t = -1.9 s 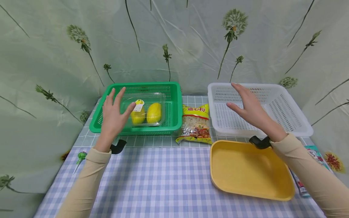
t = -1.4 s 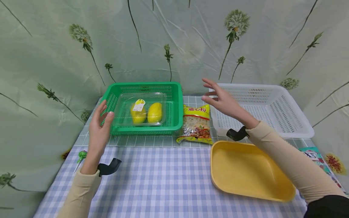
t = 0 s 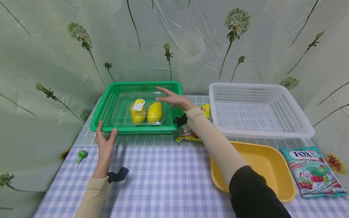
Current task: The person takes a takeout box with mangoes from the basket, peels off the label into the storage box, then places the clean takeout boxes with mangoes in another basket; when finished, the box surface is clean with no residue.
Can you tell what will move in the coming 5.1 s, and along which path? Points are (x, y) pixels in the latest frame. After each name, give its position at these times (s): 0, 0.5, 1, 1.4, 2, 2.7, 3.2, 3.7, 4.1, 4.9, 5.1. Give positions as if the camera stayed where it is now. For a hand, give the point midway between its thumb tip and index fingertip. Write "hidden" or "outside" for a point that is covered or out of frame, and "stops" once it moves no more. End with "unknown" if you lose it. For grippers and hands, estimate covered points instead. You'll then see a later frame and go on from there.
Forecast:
clear plastic takeout box with two mangoes: (140, 109) (140, 109) (140, 109) (141, 105) (147, 93) (157, 113) (158, 134) (160, 159) (165, 164) stops
white and yellow mango label: (139, 105) (139, 105) (139, 104) (140, 100) (148, 89) (158, 107) (160, 127) (159, 153) (162, 159) stops
left hand: (104, 124) (104, 124) (104, 124) (104, 124) (104, 124) (104, 124) (104, 125) (105, 125) (105, 124) (106, 125) (113, 129)
right hand: (154, 93) (152, 98) (154, 101) (157, 96) (169, 88) (184, 104) (186, 123) (186, 145) (185, 153) stops

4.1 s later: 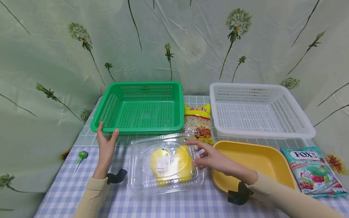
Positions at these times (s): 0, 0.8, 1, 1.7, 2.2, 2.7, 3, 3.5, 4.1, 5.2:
white and yellow mango label: (164, 160) (163, 159) (163, 159) (163, 159) (163, 159) (163, 159) (163, 159) (163, 159) (163, 159) (218, 146)
left hand: (106, 125) (107, 126) (114, 130) (142, 150) stops
right hand: (187, 153) (185, 154) (185, 153) (188, 142) (168, 146) (161, 152) (160, 153) (161, 154) (161, 156) (214, 140)

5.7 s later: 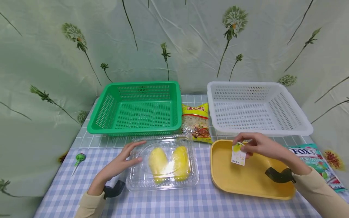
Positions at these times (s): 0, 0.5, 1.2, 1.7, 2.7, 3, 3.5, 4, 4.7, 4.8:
clear plastic takeout box with two mangoes: (162, 163) (162, 163) (162, 163) (162, 163) (164, 165) (171, 168) (201, 148) (223, 110) (240, 86) (243, 85)
white and yellow mango label: (238, 154) (240, 167) (237, 165) stops
right hand: (236, 148) (237, 161) (241, 149) (258, 132) stops

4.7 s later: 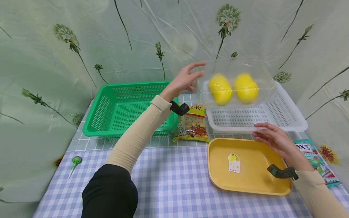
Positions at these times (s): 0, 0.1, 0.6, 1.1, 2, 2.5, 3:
clear plastic takeout box with two mangoes: (234, 84) (237, 83) (245, 82) (246, 98) (244, 109) stops
left hand: (204, 66) (207, 65) (220, 67) (225, 83) (228, 93) (226, 82) (192, 75)

